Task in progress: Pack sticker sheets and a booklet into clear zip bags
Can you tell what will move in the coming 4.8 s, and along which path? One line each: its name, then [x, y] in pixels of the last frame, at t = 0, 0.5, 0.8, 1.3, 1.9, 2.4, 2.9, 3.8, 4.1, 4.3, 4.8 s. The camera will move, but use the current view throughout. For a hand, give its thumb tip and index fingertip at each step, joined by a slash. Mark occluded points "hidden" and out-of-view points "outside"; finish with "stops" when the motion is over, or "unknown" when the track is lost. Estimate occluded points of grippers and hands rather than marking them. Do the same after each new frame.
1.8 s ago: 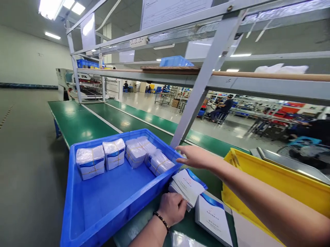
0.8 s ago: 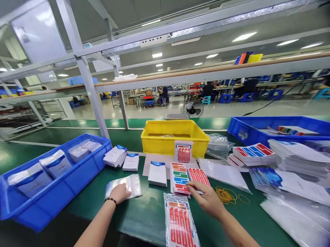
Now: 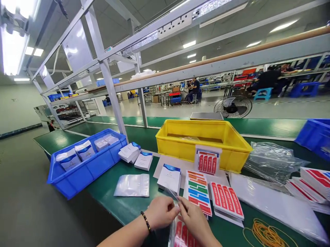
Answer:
clear zip bag: [172, 206] [162, 205] [164, 211] [172, 213] [181, 230] [179, 223] [202, 224] stops
white and blue booklet: [170, 178] [170, 178] [170, 178] [170, 178] [170, 178] [172, 175] [179, 205] [178, 213] hidden hidden hidden
multicolour sticker sheet: [198, 192] [198, 192] [198, 192] [198, 192] [198, 192] [198, 192] [197, 187] [199, 200] [182, 210] [180, 208] [180, 209]
left hand: [178, 208]/[175, 215] [177, 194]/[175, 200] [179, 195]/[173, 201] [173, 187]/[170, 193] [176, 210]/[173, 215] [176, 196]/[180, 211] [176, 194]/[185, 197] [177, 188]/[188, 203] [179, 191]/[186, 200] [176, 190]/[186, 201] [177, 188]/[185, 198]
right hand: [178, 203]/[172, 199] [174, 198]/[174, 201] [181, 197]/[183, 208] [180, 201]/[175, 198] [179, 189]/[176, 190] [176, 183]/[173, 182] [202, 180]/[200, 177] [206, 177]/[211, 186] [205, 187]/[206, 192] [230, 190]/[232, 194] [232, 189]/[237, 198]

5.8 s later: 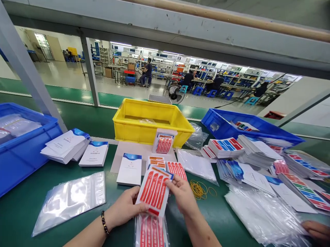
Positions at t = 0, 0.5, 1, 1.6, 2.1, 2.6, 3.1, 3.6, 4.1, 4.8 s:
clear zip bag: [71, 201] [71, 201] [71, 201] [71, 201] [71, 201] [71, 201] [78, 197] [102, 206] [127, 207] [126, 206]
red sticker sheet: [154, 191] [156, 184] [149, 205] [146, 233] [150, 235] [150, 235] [149, 230] stops
left hand: [148, 205]/[148, 201] [148, 203]/[148, 210] [147, 197]/[145, 202] [147, 196]/[146, 195] [150, 200]/[144, 205] [142, 198]/[144, 185] [95, 187]/[90, 196] [115, 204]/[113, 213] [147, 188]/[144, 200] [146, 195]/[141, 203]

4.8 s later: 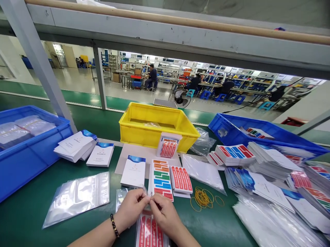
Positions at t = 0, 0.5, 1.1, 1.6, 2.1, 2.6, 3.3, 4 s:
clear zip bag: [129, 207] [135, 208] [151, 223] [147, 231] [171, 228] stops
white and blue booklet: [134, 171] [134, 171] [134, 171] [134, 171] [149, 199] [150, 215] [146, 224] hidden
multicolour sticker sheet: [162, 179] [162, 179] [162, 179] [162, 179] [162, 179] [161, 176] [160, 198] [150, 216]
left hand: [149, 197]/[144, 204] [145, 198]/[140, 203] [145, 209]/[142, 215] [152, 225]/[142, 227] [145, 193]/[152, 192] [150, 216]/[159, 210] [148, 190]/[160, 202] [154, 204]/[159, 207]
right hand: [150, 200]/[150, 210] [150, 200]/[148, 194] [160, 216]/[164, 225] [137, 185]/[134, 182] [166, 183]/[160, 182] [167, 170]/[165, 167] [171, 174]/[172, 181] [186, 175]/[188, 180]

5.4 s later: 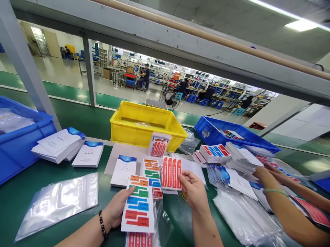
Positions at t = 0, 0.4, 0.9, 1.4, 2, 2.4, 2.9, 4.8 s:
clear zip bag: [160, 225] [160, 225] [144, 228] [145, 231] [143, 227] [139, 229] [144, 229] [144, 219]
multicolour sticker sheet: [138, 204] [138, 179] hidden hidden [146, 189] [143, 212] [146, 211] hidden
red sticker sheet: [172, 173] [140, 200] [163, 177] [154, 189] [144, 215] [139, 235] [144, 235] [144, 225]
left hand: [139, 186]/[144, 192] [141, 192]/[145, 191] [143, 208]/[144, 210] [144, 204]/[143, 210] [142, 197]/[141, 202] [143, 196]/[142, 195] [146, 199]/[140, 202] [141, 199]/[138, 191]
right hand: [177, 173]/[175, 174] [148, 195]/[150, 179] [170, 176]/[168, 173] [161, 181]/[160, 176] [151, 195]/[147, 186] [149, 207]/[147, 209] [150, 198]/[153, 203] [145, 202]/[145, 203]

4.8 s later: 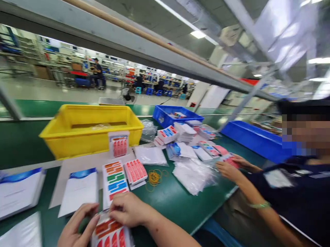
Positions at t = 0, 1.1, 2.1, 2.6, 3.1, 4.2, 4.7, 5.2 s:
clear zip bag: [112, 234] outside stops
clear zip bag: [22, 233] outside outside outside outside [121, 238] stops
white and blue booklet: [80, 191] [80, 191] [80, 191] [80, 191] [80, 191] [86, 195] [104, 221] [105, 228]
red sticker sheet: [112, 241] outside stops
left hand: [100, 217]/[98, 208] outside [101, 205]/[99, 223] [104, 221]/[96, 235] [93, 213]/[98, 209] [72, 207]/[105, 216] [94, 227]/[107, 207] [98, 238]/[109, 216]
right hand: [109, 216]/[109, 217] [103, 217]/[100, 229] [105, 217]/[95, 213] [109, 210]/[111, 221] [108, 213]/[102, 222] [98, 198]/[88, 199] [119, 171]/[118, 167] [120, 167]/[121, 170]

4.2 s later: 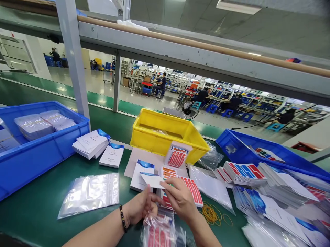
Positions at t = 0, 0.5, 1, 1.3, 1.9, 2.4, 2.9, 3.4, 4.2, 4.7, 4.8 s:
clear zip bag: [161, 230] [161, 230] [161, 230] [161, 230] [161, 230] [161, 230] [161, 230] [161, 230] [168, 236] stops
white and blue booklet: [153, 180] [165, 211] [163, 217] [163, 221] hidden hidden hidden hidden hidden hidden hidden
multicolour sticker sheet: [169, 175] [170, 185] [170, 184] [181, 194] [164, 215] [163, 210] hidden hidden hidden hidden hidden
red sticker sheet: [192, 190] hidden hidden hidden [188, 189] [193, 186] [162, 208] [164, 226] [175, 197] [169, 209] [171, 204]
left hand: [151, 182]/[167, 208] [163, 210]/[169, 202] [162, 220]/[169, 211] [159, 190]/[175, 206] [167, 203]/[168, 206] [165, 197]/[166, 202] [168, 203]/[170, 201] [173, 226]/[171, 216] [166, 214]/[168, 223] [166, 214]/[165, 217] [167, 213]/[165, 217]
right hand: [166, 189]/[158, 185] [176, 178]/[174, 174] [179, 175]/[179, 179] [192, 178]/[185, 182] [196, 188]/[199, 195] [203, 184]/[201, 185] [172, 198]/[169, 192] [171, 199]/[167, 200] [189, 189]/[186, 189] [180, 195]/[179, 188] [183, 193]/[182, 186]

